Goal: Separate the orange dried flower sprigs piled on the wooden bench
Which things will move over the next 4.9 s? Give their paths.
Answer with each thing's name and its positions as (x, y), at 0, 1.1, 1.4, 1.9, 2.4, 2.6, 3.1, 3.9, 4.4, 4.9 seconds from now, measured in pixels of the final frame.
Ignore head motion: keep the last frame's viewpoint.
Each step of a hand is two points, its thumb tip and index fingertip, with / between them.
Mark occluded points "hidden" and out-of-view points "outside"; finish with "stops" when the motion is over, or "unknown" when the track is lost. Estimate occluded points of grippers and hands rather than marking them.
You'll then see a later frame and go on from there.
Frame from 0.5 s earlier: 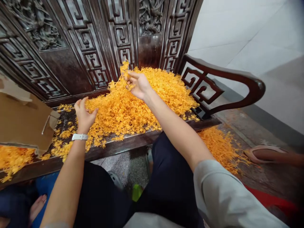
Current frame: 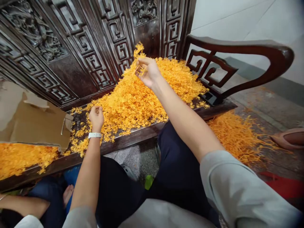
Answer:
orange branching flower sprig: (139, 56) (160, 63) (133, 70) (108, 94) (98, 103) (98, 105) (86, 107) (107, 107) (112, 108) (101, 104)
left hand: (103, 108)/(102, 107) (76, 120)/(74, 119) (90, 105)/(88, 102) (107, 101)/(109, 104) (92, 100)/(96, 108) (92, 103)/(94, 110) (75, 110)/(85, 117) (104, 108)/(103, 120) (112, 111)/(110, 117) (107, 110)/(108, 114)
right hand: (138, 50)/(140, 59) (153, 52)/(160, 63) (126, 70)/(133, 71) (111, 97)/(112, 92) (112, 89)/(120, 89) (108, 86)/(117, 91) (126, 84)/(131, 68) (107, 94)/(116, 96) unknown

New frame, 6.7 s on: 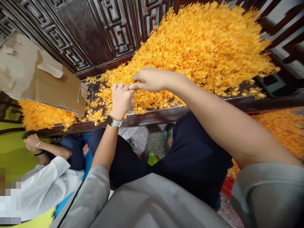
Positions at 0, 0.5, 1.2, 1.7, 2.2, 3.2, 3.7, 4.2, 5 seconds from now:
orange branching flower sprig: (136, 82) (130, 75) (106, 71) (109, 71) (113, 71) (126, 75) (115, 64) (98, 72) (117, 80)
left hand: (129, 94)/(136, 92) (120, 85)/(129, 78) (117, 81)/(120, 83) (130, 89)/(131, 89) (125, 84)/(125, 83) (125, 83)/(130, 84) (118, 78)/(123, 81) (111, 74)/(116, 75) (118, 78)/(117, 80)
right hand: (128, 90)/(138, 87) (113, 59)/(130, 69) (130, 71)/(132, 63) (117, 109)/(110, 99) (127, 80)/(133, 73) (122, 51)/(130, 66) (113, 35)/(122, 54) outside (113, 65)/(120, 66)

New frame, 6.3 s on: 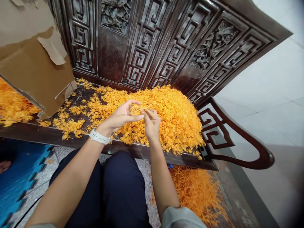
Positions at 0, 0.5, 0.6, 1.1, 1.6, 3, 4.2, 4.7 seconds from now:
orange branching flower sprig: (137, 111) (143, 120) (143, 120) (146, 118) (148, 115) (144, 120) (153, 127) (153, 131)
left hand: (143, 117)/(141, 107) (130, 104)/(128, 97) (130, 104)/(129, 100) (145, 119)/(144, 114) (143, 117)/(143, 114) (147, 114)/(141, 110) (150, 125)/(141, 130) (151, 123)/(135, 128)
right hand: (142, 110)/(141, 114) (154, 116)/(154, 119) (154, 117)/(154, 120) (154, 116)/(155, 118) (151, 122)/(153, 116) (147, 121)/(145, 117) (153, 122)/(153, 118) (167, 112)/(167, 117)

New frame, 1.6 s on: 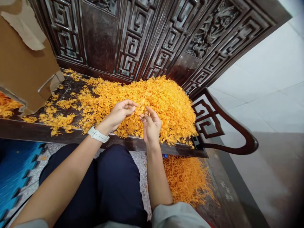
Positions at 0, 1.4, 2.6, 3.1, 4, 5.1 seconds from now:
orange branching flower sprig: (141, 106) (137, 113) (146, 119) (147, 123) (132, 123) (118, 84)
left hand: (136, 109)/(136, 106) (139, 105)/(134, 102) (143, 118)/(134, 122) (143, 115)/(127, 121) (137, 103)/(132, 109) (120, 89)/(120, 95)
right hand: (145, 113)/(147, 107) (140, 113)/(138, 109) (146, 114)/(146, 110) (161, 103)/(161, 108) (137, 123)/(138, 130) (123, 127)/(122, 129)

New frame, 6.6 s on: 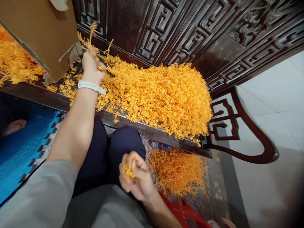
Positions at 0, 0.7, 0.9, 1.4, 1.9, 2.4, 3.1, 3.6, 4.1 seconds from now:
orange branching flower sprig: (98, 51) (151, 59) (158, 91) (148, 60) (143, 61) (158, 87) (151, 75) (162, 101) (168, 108)
small tuft of orange florets: (128, 172) (160, 104) (165, 100) (146, 134) (156, 111) (162, 101) (184, 118) (167, 111) (170, 116)
left hand: (95, 49)/(99, 52) (148, 68)/(142, 76) (166, 88)/(152, 91) (154, 73)/(142, 82) (150, 74)/(142, 84) (164, 92)/(155, 95) (159, 84)/(150, 85) (169, 92)/(162, 97) (181, 112)/(171, 111)
right hand: (134, 160)/(132, 165) (163, 112)/(166, 108) (167, 106)/(168, 104) (145, 124)/(145, 127) (164, 114)/(165, 114) (161, 102)/(162, 105) (189, 119)/(185, 119) (166, 122)/(163, 126) (168, 119)/(166, 122)

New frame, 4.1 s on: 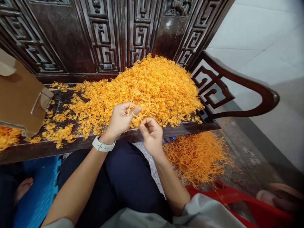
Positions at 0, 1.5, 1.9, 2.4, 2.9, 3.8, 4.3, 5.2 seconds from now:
orange branching flower sprig: (135, 112) hidden (141, 114) (102, 94) (117, 99) (143, 96) (147, 103) (167, 133)
small tuft of orange florets: (142, 118) (141, 132) hidden hidden hidden hidden hidden hidden
right hand: (139, 122)/(142, 125) (139, 131)/(143, 131) (145, 111)/(149, 112) (144, 163)/(142, 154) (138, 147)/(135, 142) (154, 88)/(156, 91) (166, 92)/(162, 97) (165, 117)/(166, 119)

